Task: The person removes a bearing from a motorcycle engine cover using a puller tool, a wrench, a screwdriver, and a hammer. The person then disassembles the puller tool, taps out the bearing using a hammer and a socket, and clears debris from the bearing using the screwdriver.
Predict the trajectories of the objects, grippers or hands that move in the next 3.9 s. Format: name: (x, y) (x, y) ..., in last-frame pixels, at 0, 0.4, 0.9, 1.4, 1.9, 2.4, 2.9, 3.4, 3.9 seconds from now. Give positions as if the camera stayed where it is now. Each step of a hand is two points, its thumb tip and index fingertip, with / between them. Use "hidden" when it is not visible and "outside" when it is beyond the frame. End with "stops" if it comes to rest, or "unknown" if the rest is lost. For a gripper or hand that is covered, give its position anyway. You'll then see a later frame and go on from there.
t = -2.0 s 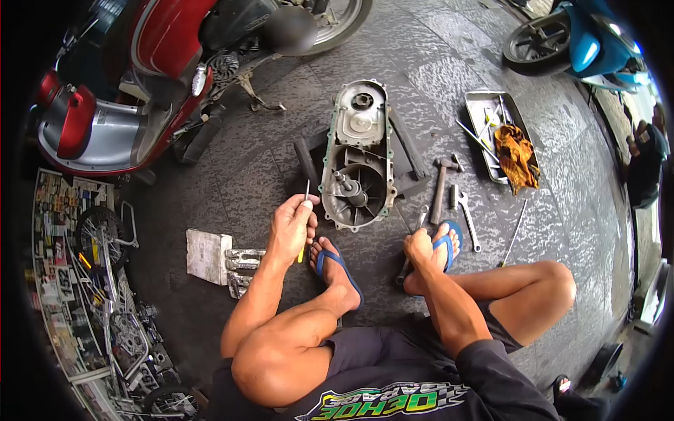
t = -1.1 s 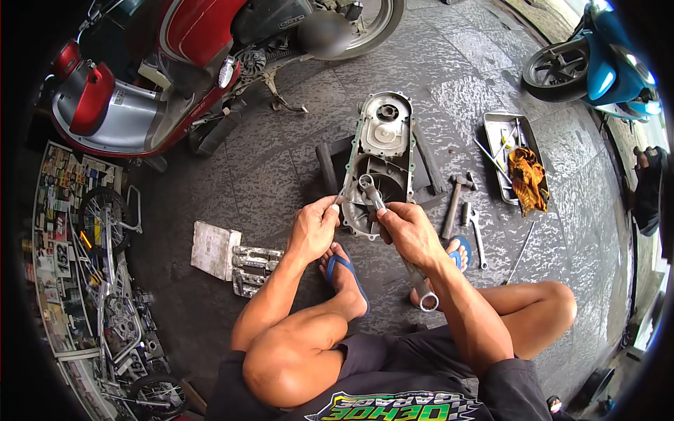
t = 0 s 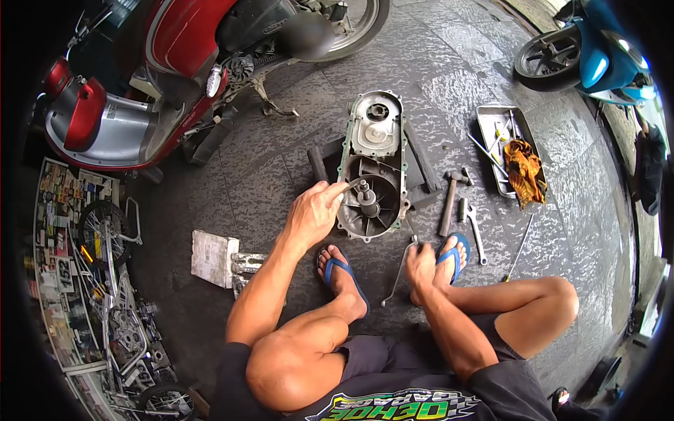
short yellow-handled screwdriver: (339, 191) (343, 187) (346, 210) (355, 209) (354, 234) (370, 226) (372, 209) (364, 214) (348, 212)
double-ended ring wrench: (399, 272) (419, 263) stops
hammer: (449, 202) (449, 202) (449, 202) (449, 202) (449, 202) (449, 202) (461, 196) (409, 241) (390, 241)
left hand: (339, 196)/(345, 184) (342, 189)/(347, 178) (345, 214)/(344, 214) (357, 213)/(355, 211) (360, 237)/(361, 240) (380, 234)/(384, 245) (384, 215)/(392, 226) (361, 223)/(369, 242) (344, 218)/(358, 237)
right hand: (412, 247)/(422, 247) (385, 203)/(389, 187) (370, 196)/(367, 183) (373, 203)/(371, 187) (362, 204)/(358, 217) (452, 200)/(463, 201) (451, 210)/(460, 209) (407, 264)/(401, 272) (387, 261)/(387, 273)

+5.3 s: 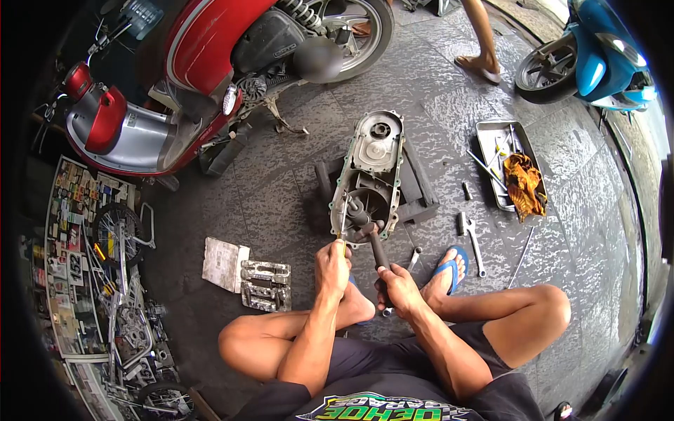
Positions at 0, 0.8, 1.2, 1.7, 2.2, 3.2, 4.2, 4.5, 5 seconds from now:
short yellow-handled screwdriver: (341, 234) (329, 223) (344, 227) (353, 224) (312, 214) (337, 225) (338, 220) stops
hammer: (379, 253) (389, 250) (392, 247) (395, 243) (391, 244) (379, 250) (388, 229) (362, 218) (373, 224)
left hand: (337, 240)/(348, 257) (323, 231)/(323, 247) (343, 234)/(351, 252) (357, 237)/(368, 253) (309, 225)/(305, 212) (341, 227)/(342, 234) (336, 223)/(348, 240) (335, 216)/(346, 234) (332, 216)/(342, 236)
right hand: (380, 268)/(379, 274) (385, 271)/(385, 279) (389, 268)/(388, 274) (391, 267)/(390, 272) (390, 266)/(389, 272) (380, 270)/(379, 275) (390, 235)/(385, 243) (368, 234)/(368, 245) (367, 236)/(366, 246)

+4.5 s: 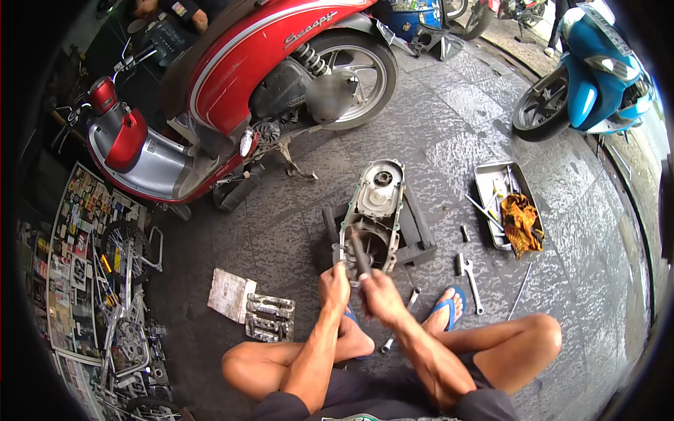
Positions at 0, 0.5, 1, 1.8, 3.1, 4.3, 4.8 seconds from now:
short yellow-handled screwdriver: (341, 259) (339, 257) (337, 256) (338, 269) (336, 270) (267, 269) (357, 324)
hammer: (361, 258) (371, 263) (360, 255) (378, 275) (379, 273) (451, 262) (455, 267)
cylindrical metal bearing puller: (353, 250) (351, 255) (344, 255) (348, 263) (348, 267) (284, 271) (356, 317)
left hand: (338, 256)/(347, 272) (336, 256)/(344, 274) (336, 252)/(345, 272) (331, 273)/(342, 285) (324, 271)/(339, 283) (262, 272)/(269, 303) (353, 329)/(358, 343)
right hand: (368, 273)/(367, 283) (367, 275)/(366, 284) (367, 263)/(369, 275) (378, 284)/(375, 296) (380, 283)/(377, 293) (444, 271)/(455, 264) (418, 284)/(423, 294)

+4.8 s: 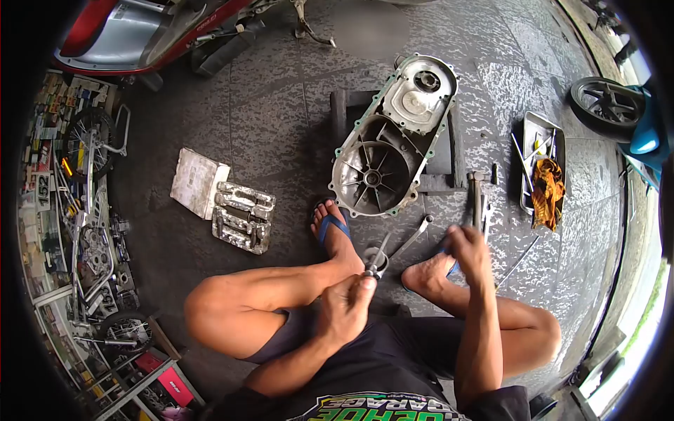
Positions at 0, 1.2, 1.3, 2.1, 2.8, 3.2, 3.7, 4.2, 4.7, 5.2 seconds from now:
short yellow-handled screwdriver: (373, 268) (387, 282) (389, 277) hidden hidden (440, 231) stops
double-ended ring wrench: (404, 246) (404, 246) (404, 246) (404, 246) (404, 246) (404, 246) (404, 246) (404, 246) (404, 246) (423, 240)
cylindrical metal bearing puller: (375, 260) (397, 243) (399, 240) (446, 231) (446, 248) (496, 250) (518, 246) (445, 208) (522, 221) (597, 225)
left hand: (370, 279)/(369, 295) (385, 296)/(374, 299) (386, 291)/(377, 295) (445, 244)/(454, 230) (422, 228)/(439, 217) (450, 207)/(495, 190) (462, 178)/(513, 173) (405, 152)/(437, 147) (521, 172)/(532, 174) (423, 238)/(417, 232)
right hand: (453, 227)/(451, 238) (412, 245)/(423, 250) (418, 244)/(427, 251) (474, 266)/(459, 269) (468, 271)/(451, 278) (554, 300)/(539, 260) (536, 322)/(572, 277) (470, 263)/(467, 207) (519, 255)/(516, 222) (593, 236)/(588, 234)

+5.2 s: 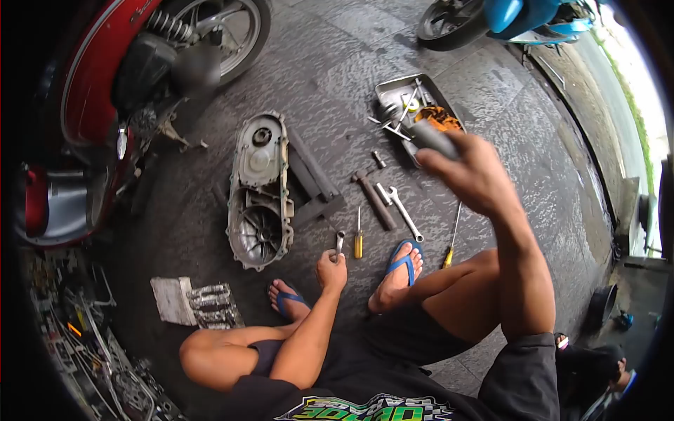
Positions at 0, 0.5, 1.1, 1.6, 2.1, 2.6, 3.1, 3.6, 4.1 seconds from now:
double-ended ring wrench: (338, 256) (337, 265) (342, 248) (357, 256) (427, 172) (430, 157) stops
cylindrical metal bearing puller: (431, 139) (481, 135) (390, 183) (392, 176) (469, 150) (466, 146) (441, 159) (378, 213) (342, 242)
open-ended combination wrench: (405, 214) (405, 214) (405, 214) (405, 214) (405, 214) (401, 207) (415, 208) (345, 246) (329, 254)
left hand: (341, 253)/(335, 251) (341, 272)/(332, 270) (354, 252)/(352, 234) (364, 259)/(360, 262) (428, 178)/(423, 180) (412, 213)/(406, 218) (419, 210)/(417, 216) (344, 255)/(350, 250) (324, 264)/(335, 262)
right hand: (424, 155)/(436, 154) (478, 145)/(489, 164) (390, 206)/(404, 188) (392, 200)/(409, 183) (462, 169)/(471, 152) (460, 164)/(466, 148) (442, 171)/(453, 152) (376, 238)/(387, 209) (342, 269)/(350, 229)

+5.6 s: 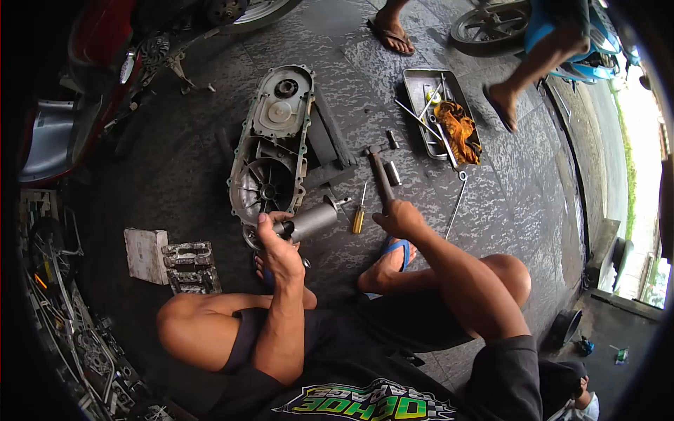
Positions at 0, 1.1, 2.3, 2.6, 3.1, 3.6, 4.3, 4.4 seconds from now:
short yellow-handled screwdriver: (360, 213) (367, 217) (416, 257) (400, 210) (385, 246) (382, 205) (398, 199) (389, 200)
cylindrical metal bearing puller: (310, 222) (301, 209) (363, 254) (349, 227) (342, 227) (326, 200) (321, 226) (320, 223)
open-ended combination wrench: (293, 248) (325, 267) (288, 230) (287, 261) (332, 284) (316, 281) (295, 277) (292, 276)
left hand: (256, 215)/(286, 217) (275, 216)/(300, 227) (344, 213)/(350, 230) (349, 212)/(345, 224) (325, 194)/(338, 216) (283, 198)/(310, 205) (278, 204)/(304, 212) (272, 203)/(299, 213)
right hand: (375, 216)/(391, 213) (367, 232)/(372, 224) (426, 256)/(438, 253) (408, 212)/(413, 211) (379, 241)/(392, 236) (370, 225)/(385, 233) (394, 207)/(411, 195) (382, 185)/(383, 206)

